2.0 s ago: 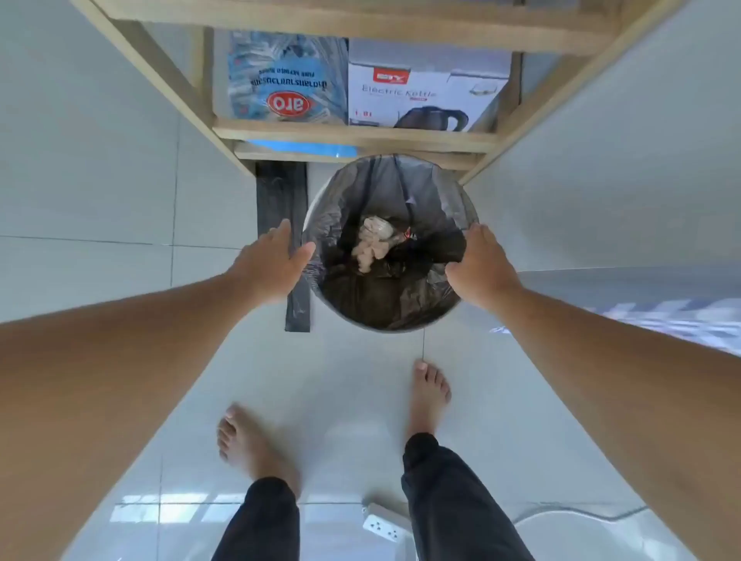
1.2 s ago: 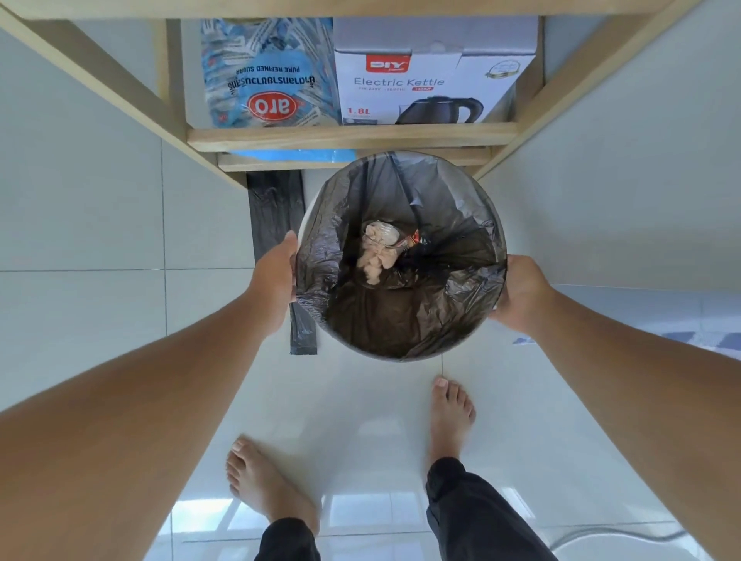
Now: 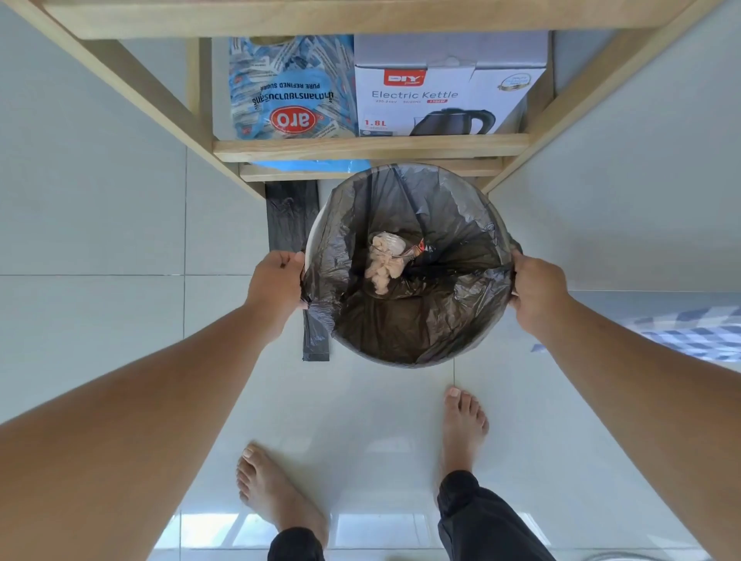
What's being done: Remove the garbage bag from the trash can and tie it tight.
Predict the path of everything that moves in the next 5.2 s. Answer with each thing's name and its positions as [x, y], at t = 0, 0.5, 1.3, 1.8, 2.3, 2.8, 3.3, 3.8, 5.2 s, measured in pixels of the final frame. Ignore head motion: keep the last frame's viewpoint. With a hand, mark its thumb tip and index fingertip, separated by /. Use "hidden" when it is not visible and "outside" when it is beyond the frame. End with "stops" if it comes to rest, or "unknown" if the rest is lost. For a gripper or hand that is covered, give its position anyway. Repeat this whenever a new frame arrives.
used black garbage bag with trash: [409, 266] [418, 257] [419, 280] [423, 259] [421, 256] [428, 250] [401, 287] [400, 292] [371, 314]
left hand: [299, 254]/[304, 268] [325, 257]/[314, 259] [319, 276]/[321, 283] [301, 204]/[289, 236] [171, 199]/[180, 193] [243, 135]/[269, 134] [324, 218]/[314, 203] [364, 243]/[377, 231] [337, 251]/[349, 259]
right hand: [506, 250]/[495, 266] [520, 226]/[524, 261] [512, 241]/[507, 264] [546, 269]/[572, 272] [702, 163]/[718, 191] [722, 23]/[681, 74] [448, 226]/[446, 206] [411, 264]/[435, 227] [406, 292]/[366, 280]

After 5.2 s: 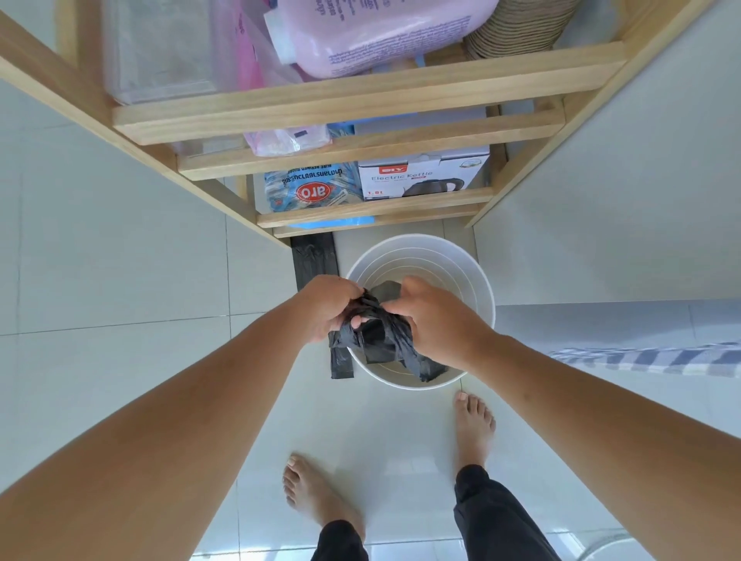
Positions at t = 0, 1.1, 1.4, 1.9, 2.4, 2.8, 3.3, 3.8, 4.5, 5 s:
used black garbage bag with trash: [384, 335] [410, 339] [401, 308] [391, 306] [401, 299] [411, 319] [398, 326] [402, 325] [409, 333] [406, 332]
left hand: [357, 294]/[366, 300] [403, 295]/[408, 292] [320, 275]/[327, 281] [292, 287]/[295, 283] [336, 266]/[362, 267] [362, 279]/[384, 280] [376, 302]/[374, 297] [385, 298]/[398, 290] [400, 289]/[403, 296] [387, 294]/[387, 301]
right hand: [407, 319]/[379, 313] [439, 318]/[411, 319] [476, 287]/[464, 292] [492, 276]/[478, 282] [484, 240]/[483, 253] [442, 251]/[438, 250] [432, 288]/[438, 280] [409, 294]/[416, 284] [411, 301]/[408, 297] [415, 308]/[423, 304]

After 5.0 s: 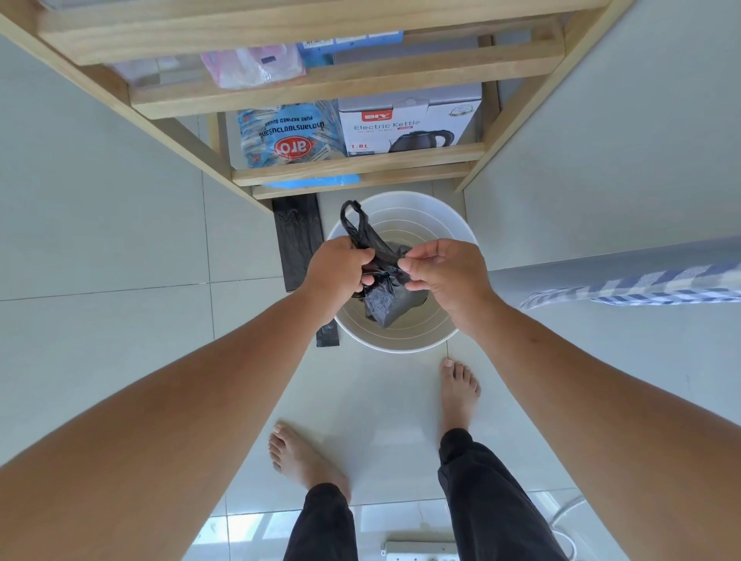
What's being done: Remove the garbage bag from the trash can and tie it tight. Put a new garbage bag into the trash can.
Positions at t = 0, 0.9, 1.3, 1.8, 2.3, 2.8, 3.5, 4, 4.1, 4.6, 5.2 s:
used black garbage bag with trash: [389, 289] [388, 298] [393, 300] [397, 305] [384, 270] [391, 279] [537, 309] [533, 321] [517, 316] [508, 306] [496, 303]
left hand: [370, 251]/[369, 257] [367, 281]/[375, 271] [361, 265]/[379, 263] [395, 279]/[389, 277] [357, 270]/[359, 278] [375, 258]/[373, 249] [533, 277]/[523, 267] [515, 318]/[520, 315] [513, 325]/[520, 323] [489, 299]/[501, 293] [243, 313]/[247, 318]
right hand: [398, 264]/[407, 259] [420, 276]/[401, 280] [399, 277]/[379, 271] [403, 278]/[386, 272] [430, 257]/[423, 255] [394, 298]/[392, 268] [600, 280]/[624, 302] [586, 316]/[578, 320] [567, 316]/[560, 319] [550, 299]/[539, 292] [357, 294]/[354, 265]

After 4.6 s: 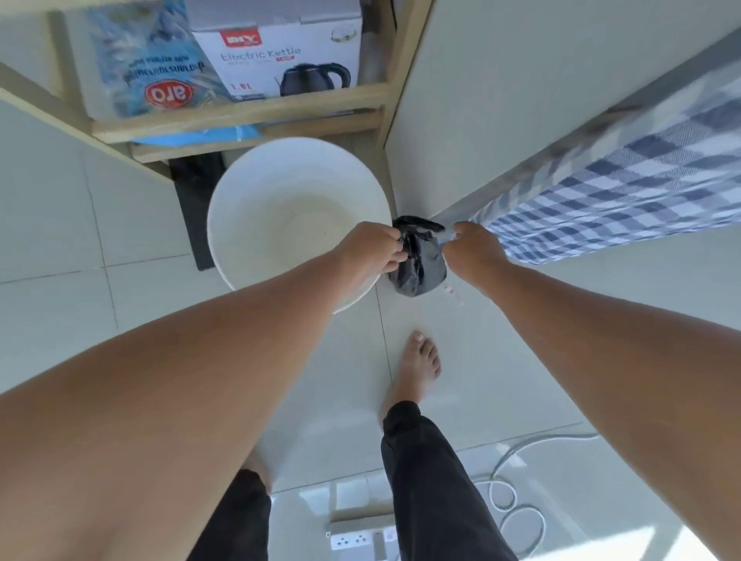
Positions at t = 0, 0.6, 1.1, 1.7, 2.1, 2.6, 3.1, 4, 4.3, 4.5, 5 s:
new black garbage bag: [205, 222] [205, 222] [205, 222] [216, 233] [164, 263] [96, 237] [159, 200] [224, 180] [247, 211] [260, 223] [269, 118]
left hand: [393, 249]/[402, 240] [93, 284]/[91, 289] [65, 310]/[64, 308] [202, 258]/[200, 270] [147, 296]/[143, 299] outside/[3, 209] [137, 191]/[100, 156] [235, 213]/[221, 167] [256, 221]/[226, 195] [211, 188]/[213, 192] [121, 177]/[151, 180]
right hand: [456, 244]/[449, 239] [234, 250]/[234, 219] [167, 279]/[176, 252] [232, 282]/[249, 285] [212, 294]/[209, 306] [72, 201]/[79, 218] [205, 174]/[172, 170] [304, 154]/[300, 192] [263, 223]/[264, 227] [303, 204]/[296, 206] [419, 94]/[389, 82]

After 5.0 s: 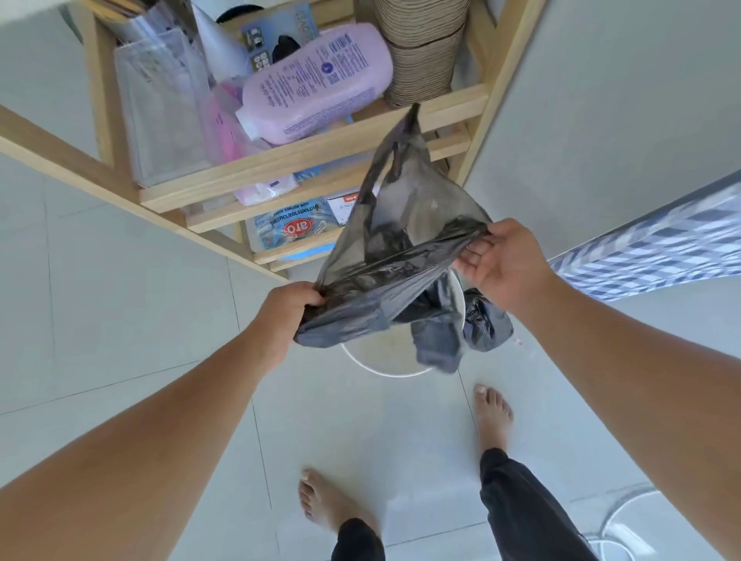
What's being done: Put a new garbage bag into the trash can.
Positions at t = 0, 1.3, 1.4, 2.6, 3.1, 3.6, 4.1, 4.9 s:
new black garbage bag: [394, 254] [387, 301] [390, 304] [391, 277] [377, 284] [374, 322] [340, 312] [339, 317]
white round trash can: [398, 312] [398, 312] [398, 312] [398, 312] [398, 312] [382, 338] [345, 325] [344, 326]
left hand: [328, 301]/[336, 299] [314, 275]/[328, 279] [326, 285]/[340, 289] [334, 273]/[338, 277] [340, 262]/[338, 278] [317, 333]/[316, 346] [286, 360]/[284, 357] [300, 379]/[297, 358]
right hand: [481, 231]/[461, 226] [469, 271]/[483, 298] [473, 265]/[473, 299] [440, 253]/[438, 261] [415, 250]/[420, 267] [442, 307]/[438, 305] [408, 315]/[400, 307] [409, 329]/[403, 325]

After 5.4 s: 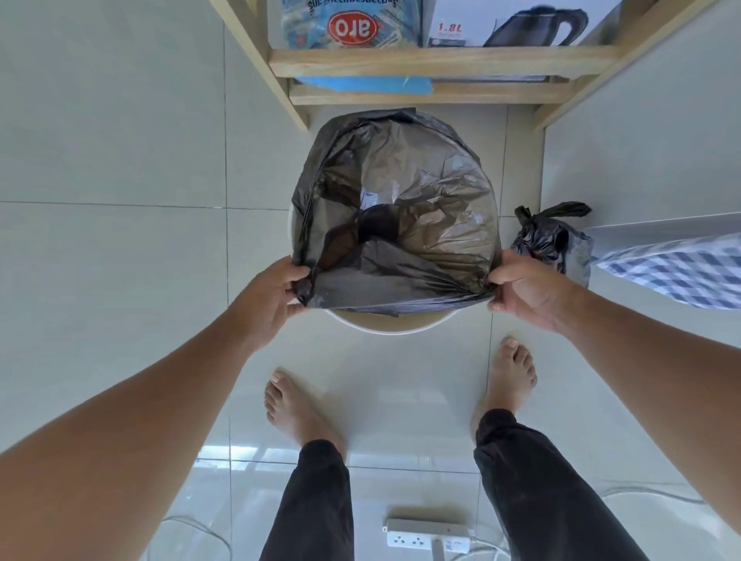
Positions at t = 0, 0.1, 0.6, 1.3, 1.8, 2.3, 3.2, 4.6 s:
new black garbage bag: [394, 215] [388, 220] [387, 203] [404, 215] [396, 212] [403, 229] [396, 213] [411, 237]
white round trash can: [394, 229] [389, 231] [387, 216] [399, 219] [389, 220] [390, 224] [394, 212] [411, 230]
left hand: [311, 278]/[319, 263] [303, 271]/[300, 269] [301, 283]/[307, 236] [316, 298]/[331, 256] [313, 273]/[320, 255] [311, 293]/[318, 304] [293, 177]/[301, 182] [330, 200]/[337, 200]
right hand: [484, 285]/[466, 263] [477, 275]/[466, 263] [476, 267]/[461, 263] [468, 291]/[457, 287] [468, 287]/[461, 280] [460, 299]/[449, 298] [491, 106]/[475, 125] [473, 149]/[469, 166]

